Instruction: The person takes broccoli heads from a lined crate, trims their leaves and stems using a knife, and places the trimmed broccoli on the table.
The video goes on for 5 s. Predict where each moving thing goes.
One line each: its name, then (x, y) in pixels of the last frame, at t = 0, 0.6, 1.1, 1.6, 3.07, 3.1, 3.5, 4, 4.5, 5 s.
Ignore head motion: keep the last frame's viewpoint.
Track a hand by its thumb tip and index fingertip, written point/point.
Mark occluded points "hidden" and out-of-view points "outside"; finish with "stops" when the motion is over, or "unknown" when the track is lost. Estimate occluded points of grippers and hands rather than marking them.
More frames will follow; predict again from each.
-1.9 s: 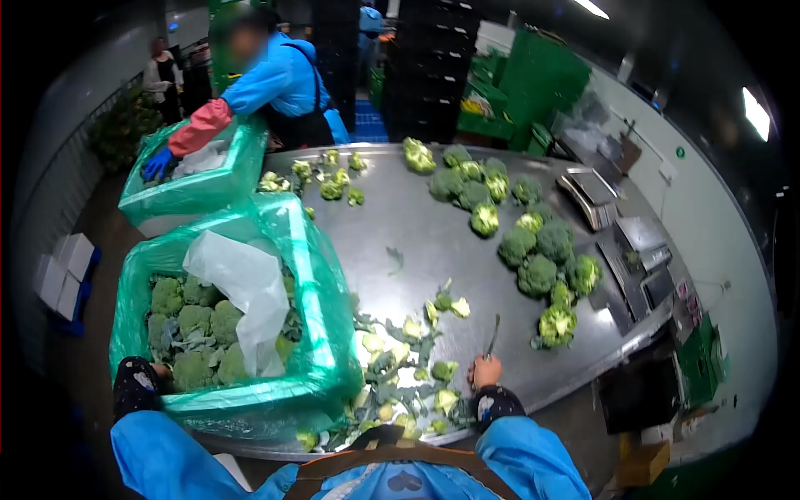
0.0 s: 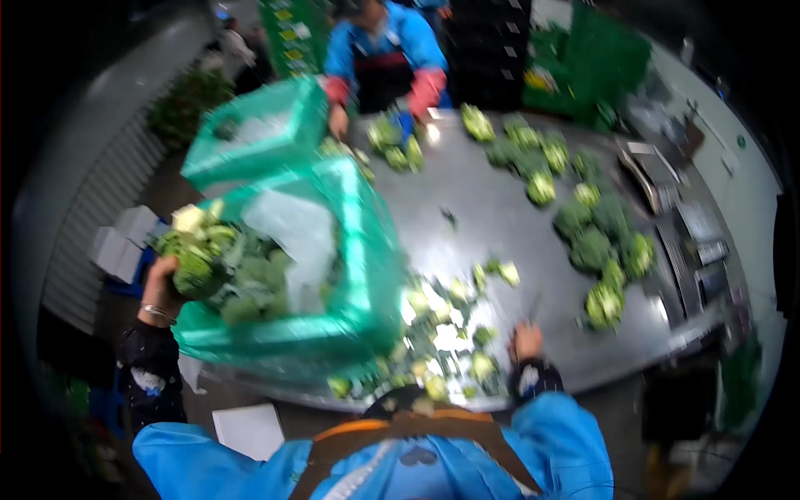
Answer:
curved knife: (534, 315) (537, 329) (540, 345) (543, 347) (539, 352) (536, 356) (534, 352) (543, 349) (537, 355) (519, 360)
broccoli head: (196, 256) (512, 297) (525, 329) (526, 332) (500, 325) stops
left hand: (175, 258)/(192, 237) (507, 303)/(496, 268) (528, 346)/(511, 308) (531, 347)/(516, 311) (501, 339)/(489, 309) (499, 339)/(487, 310) (499, 338)/(488, 308) (491, 334)/(476, 305) (495, 337)/(478, 307) (494, 337)/(482, 306)
right hand: (518, 330)/(516, 332) (513, 322)/(509, 321) (552, 362)/(552, 354) (552, 362)/(555, 357) (551, 363)/(552, 355) (550, 369)/(550, 363) (546, 368)/(548, 364) (545, 360)/(547, 355) (540, 364)/(542, 361) (531, 372)/(528, 372)

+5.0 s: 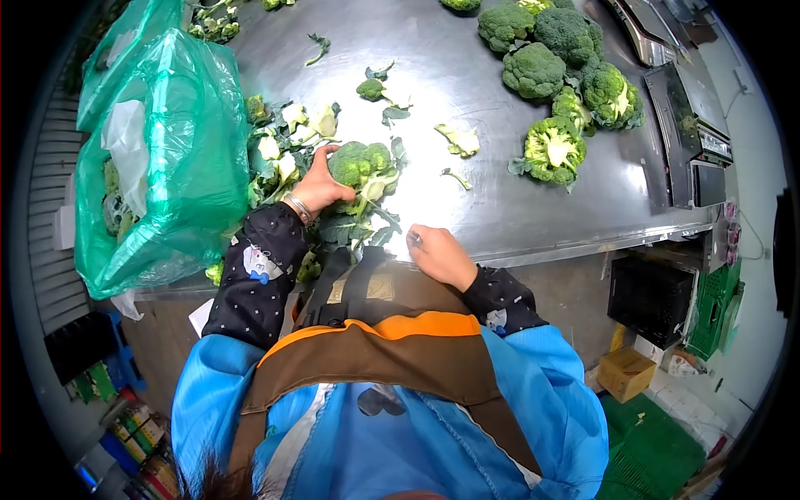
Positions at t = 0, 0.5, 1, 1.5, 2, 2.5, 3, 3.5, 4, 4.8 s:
curved knife: (398, 226) (406, 230) (413, 217) (465, 163) (436, 157) (444, 199) (473, 175) (661, 183) (592, 195) (464, 222)
broccoli head: (362, 170) (359, 174) (362, 175) (380, 203) (373, 212) (338, 201) (430, 193) (644, 153) (612, 147) (612, 147)
left hand: (353, 194)/(342, 150) (348, 195)/(337, 152) (353, 194)/(336, 164) (359, 224)/(349, 174) (372, 254)/(352, 159) (331, 200)/(313, 170) (387, 180)/(406, 165) (358, 210)/(373, 200) (311, 236)/(318, 220) (117, 199)/(109, 180)
right hand: (415, 246)/(414, 245) (418, 244)/(418, 245) (404, 230)/(412, 214) (449, 236)/(430, 208) (414, 209)/(409, 176) (468, 226)/(466, 223) (467, 197)/(446, 184) (655, 178)/(639, 167) (612, 170)/(601, 165) (435, 238)/(445, 219)

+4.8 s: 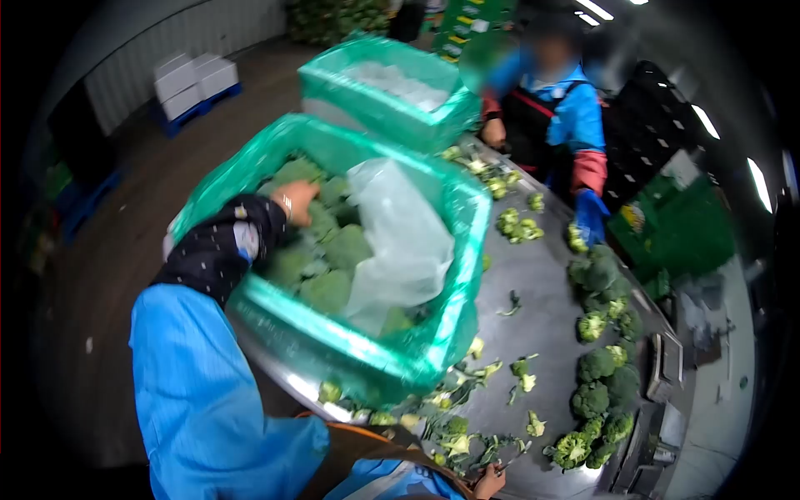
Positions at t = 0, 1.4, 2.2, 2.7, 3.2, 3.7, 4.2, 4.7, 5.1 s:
curved knife: (502, 466) (502, 456) (477, 449) (483, 452) (487, 449) (511, 428) (469, 459) (512, 436) (499, 431)
broccoli head: hidden (380, 193) (441, 420) (453, 436) (452, 437) (446, 432) (429, 419) (432, 426) (438, 407)
left hand: (303, 222)/(313, 195) (384, 208)/(391, 191) (453, 438)/(439, 408) (460, 454)/(454, 421) (452, 454)/(453, 421) (452, 455)/(464, 409) (444, 450)/(453, 403) (450, 408)/(458, 413) (463, 429)/(458, 395)
right hand: (479, 467)/(489, 458) (482, 463)/(484, 464) (493, 458)/(492, 455) (498, 453)/(500, 449) (504, 453)/(505, 448) (484, 452)/(485, 423) (482, 468)/(480, 459) (484, 459)/(497, 428) (475, 445)/(478, 429)

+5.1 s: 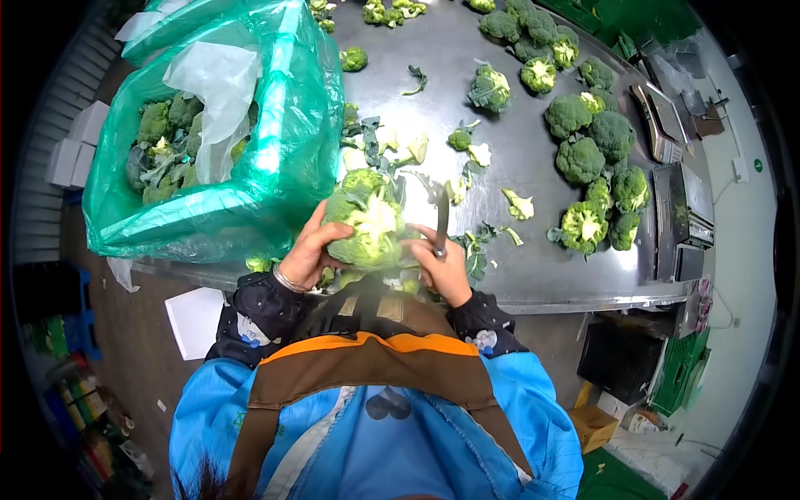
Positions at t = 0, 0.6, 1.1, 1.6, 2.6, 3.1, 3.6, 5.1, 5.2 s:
curved knife: (442, 221) (420, 258) (425, 269) (534, 203) (543, 185) hidden hidden (527, 245) (509, 260)
broccoli head: (366, 225) (364, 232) (339, 247) (480, 216) (519, 90) stops
broccoli head: hidden hidden hidden hidden hidden (97, 182) hidden (454, 205) (455, 211)
left hand: (354, 233)/(348, 194) (355, 255)/(352, 199) (322, 247)/(331, 219) (407, 228)/(407, 202) (352, 260)/(356, 247) (147, 178)/(153, 154) (156, 157)/(136, 154) (466, 214)/(430, 170) (472, 227)/(433, 176)
right hand: (416, 252)/(413, 229) (440, 264)/(438, 263) (435, 275)/(429, 268) (510, 227)/(490, 214) (526, 185)/(524, 182) (496, 250)/(496, 247) (510, 256)/(515, 256) (524, 261)/(532, 248) (516, 274)/(519, 262)

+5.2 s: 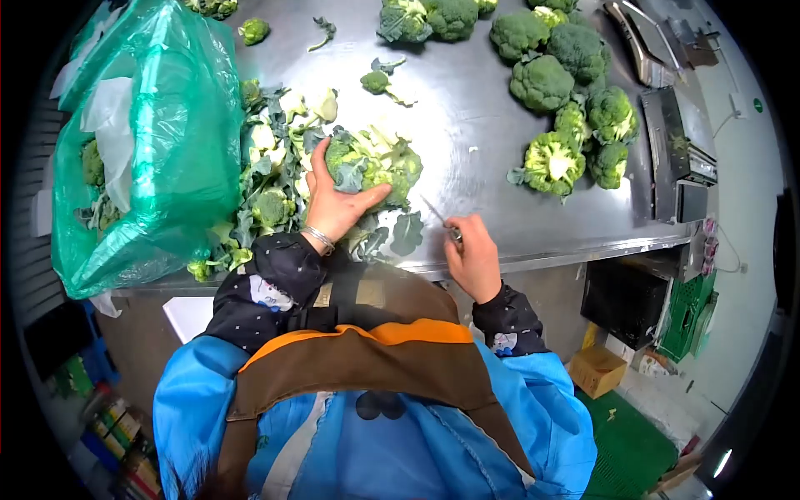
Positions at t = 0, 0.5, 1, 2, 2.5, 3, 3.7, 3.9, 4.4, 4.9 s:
curved knife: (442, 220) (435, 177) (432, 185) (451, 162) (434, 163) (407, 148) (419, 147) (443, 169) (413, 215) (429, 182)
broccoli head: (372, 169) (392, 152) (397, 153) (379, 200) (385, 189) (366, 204) (347, 191) (344, 163) (350, 154) (383, 146)
left hand: (383, 189)/(325, 138) (413, 176)/(376, 115) (410, 180)/(389, 115) (377, 226)/(350, 176) (352, 250)/(361, 209) (336, 184)/(328, 185) (336, 199)/(322, 153) (339, 170)/(314, 127) (346, 155)/(324, 122) (388, 136)/(357, 109)
right hand: (455, 236)/(457, 221) (450, 199)/(454, 185) (444, 209)/(449, 202) (433, 199)/(434, 187) (421, 204)/(419, 184) (387, 196)/(395, 168) (389, 189)/(398, 151) (428, 197)/(435, 180) (427, 239)/(426, 220) (456, 206)/(456, 197)

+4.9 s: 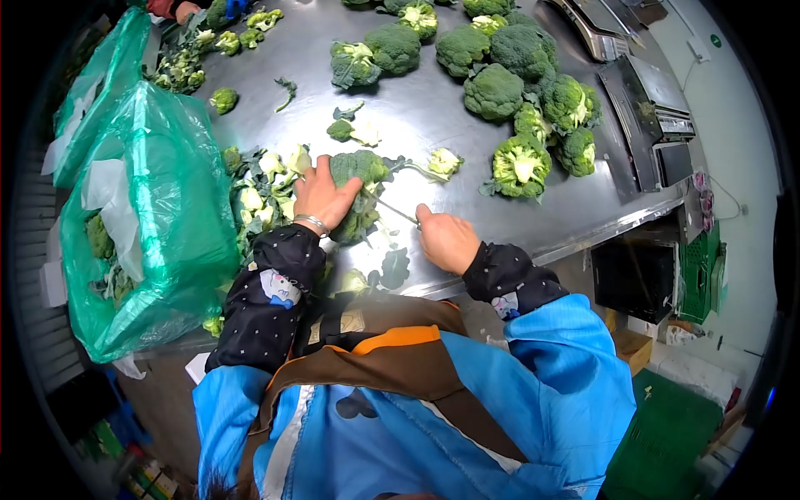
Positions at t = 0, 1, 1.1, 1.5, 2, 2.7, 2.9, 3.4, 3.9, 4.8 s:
curved knife: (400, 214) hidden hidden hidden (398, 163) (392, 235) (389, 225) (397, 210) (429, 209) (410, 202)
broccoli head: (356, 189) (359, 201) (356, 199) (371, 197) (317, 198) (319, 214) (334, 204) (348, 190) (337, 206) (291, 218)
left hand: (356, 181)/(325, 160) (359, 199)/(339, 169) (354, 199)/(334, 172) (346, 193)/(322, 172) (295, 229)/(263, 198) (322, 243)/(296, 190) (330, 237)/(312, 179) (345, 216)/(328, 164) (330, 235)/(319, 176) (275, 237)/(276, 212)
right hand: (429, 231)/(428, 222) (376, 214)/(368, 156) (368, 218)/(362, 164) (380, 203)/(406, 170) (379, 216)/(382, 178) (406, 243)/(400, 229) (419, 240)/(408, 227) (428, 219)/(427, 219) (414, 239)/(407, 206) (377, 261)/(379, 205)

